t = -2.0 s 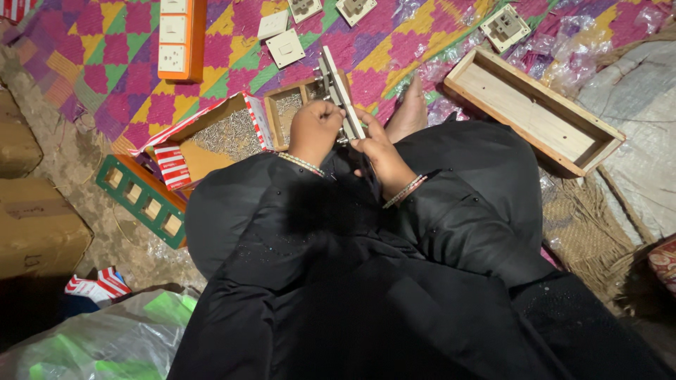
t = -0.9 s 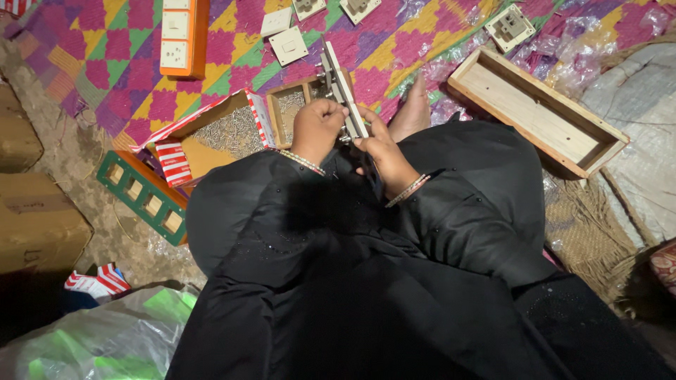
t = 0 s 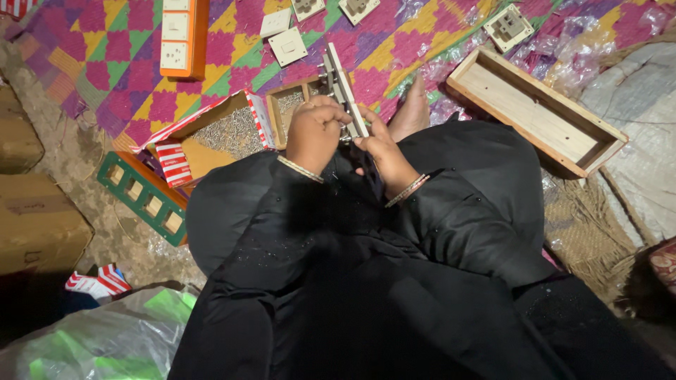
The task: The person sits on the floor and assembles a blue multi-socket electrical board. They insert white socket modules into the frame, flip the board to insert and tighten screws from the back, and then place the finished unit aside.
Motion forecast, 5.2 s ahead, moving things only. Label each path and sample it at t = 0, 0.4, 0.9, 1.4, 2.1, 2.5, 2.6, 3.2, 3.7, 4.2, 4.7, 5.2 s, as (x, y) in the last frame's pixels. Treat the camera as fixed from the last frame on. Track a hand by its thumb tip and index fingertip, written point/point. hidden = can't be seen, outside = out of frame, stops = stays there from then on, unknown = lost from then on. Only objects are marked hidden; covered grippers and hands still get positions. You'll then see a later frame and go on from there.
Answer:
blue socket panel with three white sockets: (353, 107) (353, 106) (356, 106) (354, 109) (342, 112) (336, 116) (334, 115) (334, 113) stops
left hand: (334, 119)/(345, 115) (330, 121)/(344, 113) (323, 108)/(325, 101) (340, 120)/(342, 117) (329, 127)/(328, 126) (331, 124)/(329, 123) (334, 123)/(331, 122) (336, 125)/(332, 121) (335, 132)/(333, 127) (342, 123)/(341, 119) stops
right hand: (359, 141)/(357, 107) (360, 138)/(359, 105) (366, 133)/(365, 103) (370, 130)/(366, 101) (363, 121)/(355, 93) (364, 120)/(345, 102) (365, 117)/(339, 110) (369, 114)/(340, 107) (369, 113)/(341, 111) (364, 114)/(340, 104) (362, 116)/(337, 111) (359, 117)/(335, 113)

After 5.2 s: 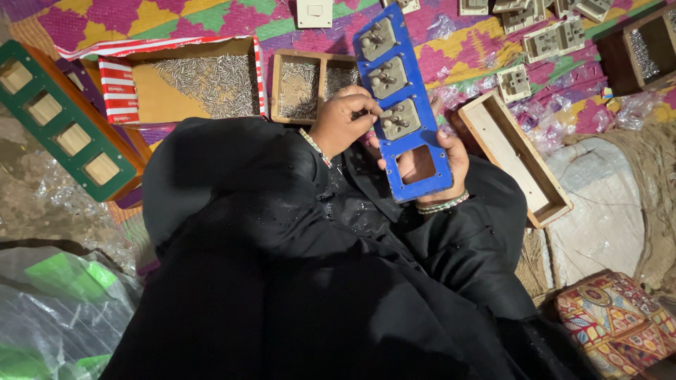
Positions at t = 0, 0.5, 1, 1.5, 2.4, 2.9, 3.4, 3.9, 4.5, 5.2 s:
blue socket panel with three white sockets: (398, 104) (399, 103) (398, 102) (397, 104) (397, 103) (404, 93) (380, 92) (377, 79) (372, 74) (368, 78)
left hand: (372, 118)/(376, 112) (372, 116)/(374, 106) (373, 113)/(372, 105) (371, 113)/(371, 105) (372, 115)/(370, 105) (362, 104)/(366, 97) (370, 112)/(367, 120) (359, 100)/(356, 110) (349, 87)/(346, 99) (355, 90)/(349, 100)
right hand: (442, 131)/(395, 108) (442, 130)/(397, 106) (442, 130)/(397, 104) (442, 131)/(395, 107) (442, 133)/(397, 106) (413, 141)/(413, 89) (373, 157)/(387, 105) (365, 151)/(386, 116) (363, 156)/(379, 119) (370, 156)/(378, 116)

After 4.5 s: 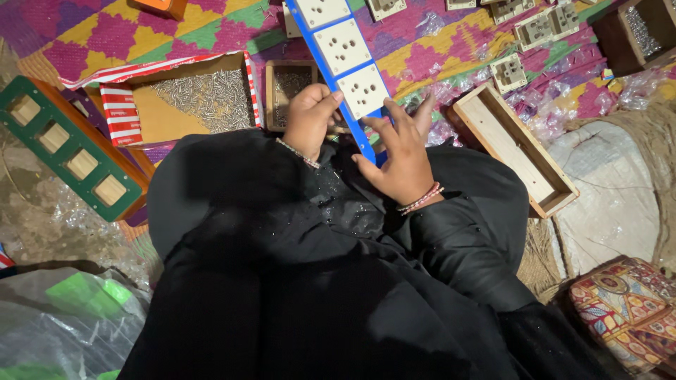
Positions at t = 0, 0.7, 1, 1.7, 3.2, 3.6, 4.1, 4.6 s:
blue socket panel with three white sockets: (357, 79) (354, 83) (350, 92) (371, 97) (376, 97) stops
left hand: (338, 95)/(337, 106) (345, 96)/(341, 107) (347, 89)/(345, 100) (334, 118)/(331, 115) (376, 107)/(378, 105) (378, 109)/(375, 108) stops
right hand: (357, 159)/(367, 121) (364, 158)/(366, 119) (387, 135)/(376, 111) (406, 126)/(390, 103) (401, 128)/(386, 106) stops

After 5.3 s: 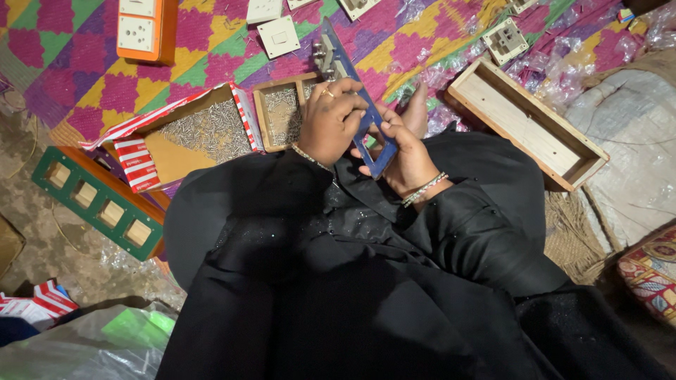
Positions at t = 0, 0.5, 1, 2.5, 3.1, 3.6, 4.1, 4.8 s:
left hand: (362, 112)/(362, 108) (361, 112)/(362, 108) (362, 115)/(362, 111) (361, 113)/(359, 108) (341, 119)/(338, 118) (350, 136)/(348, 134) (351, 134)/(350, 131) (352, 136)/(353, 131)
right hand: (385, 124)/(369, 106) (385, 123)/(368, 107) (385, 123)/(367, 108) (381, 126)/(365, 109) (389, 123)/(369, 106) (398, 115)/(375, 104) (397, 118)/(376, 104) (402, 117)/(393, 92)

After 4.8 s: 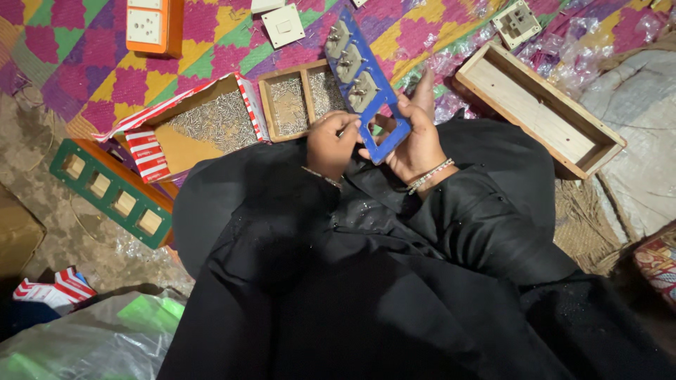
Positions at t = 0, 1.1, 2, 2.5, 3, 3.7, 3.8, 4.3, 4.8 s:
right hand: (405, 102)/(398, 77) (404, 102)/(385, 82) (399, 107)/(381, 88) (400, 106)/(380, 87) (400, 108)/(380, 92) stops

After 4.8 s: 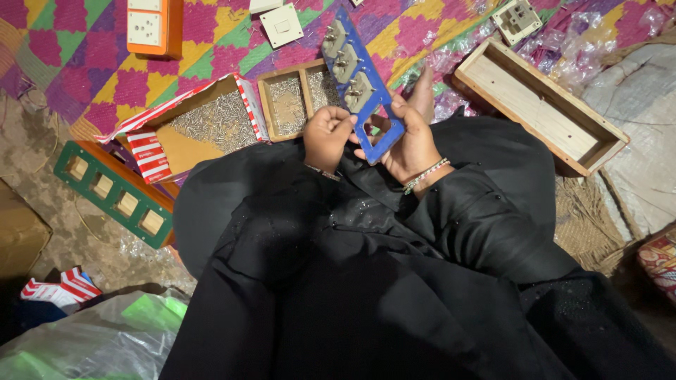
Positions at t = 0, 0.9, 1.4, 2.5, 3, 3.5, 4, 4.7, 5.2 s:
left hand: (351, 119)/(348, 115) (349, 119)/(347, 113) (349, 120)/(347, 113) (348, 116)/(349, 121) (350, 117)/(349, 119) (351, 118)/(351, 120) (342, 115)/(341, 122) (342, 100)/(342, 100) (282, 94)/(280, 97)
right hand: (396, 105)/(377, 91) (392, 106)/(375, 87) (392, 106)/(375, 89) (389, 108)/(375, 89) (388, 107)/(373, 89) (388, 107)/(372, 90) (387, 105)/(370, 88) (376, 117)/(369, 97) (389, 111)/(371, 92)

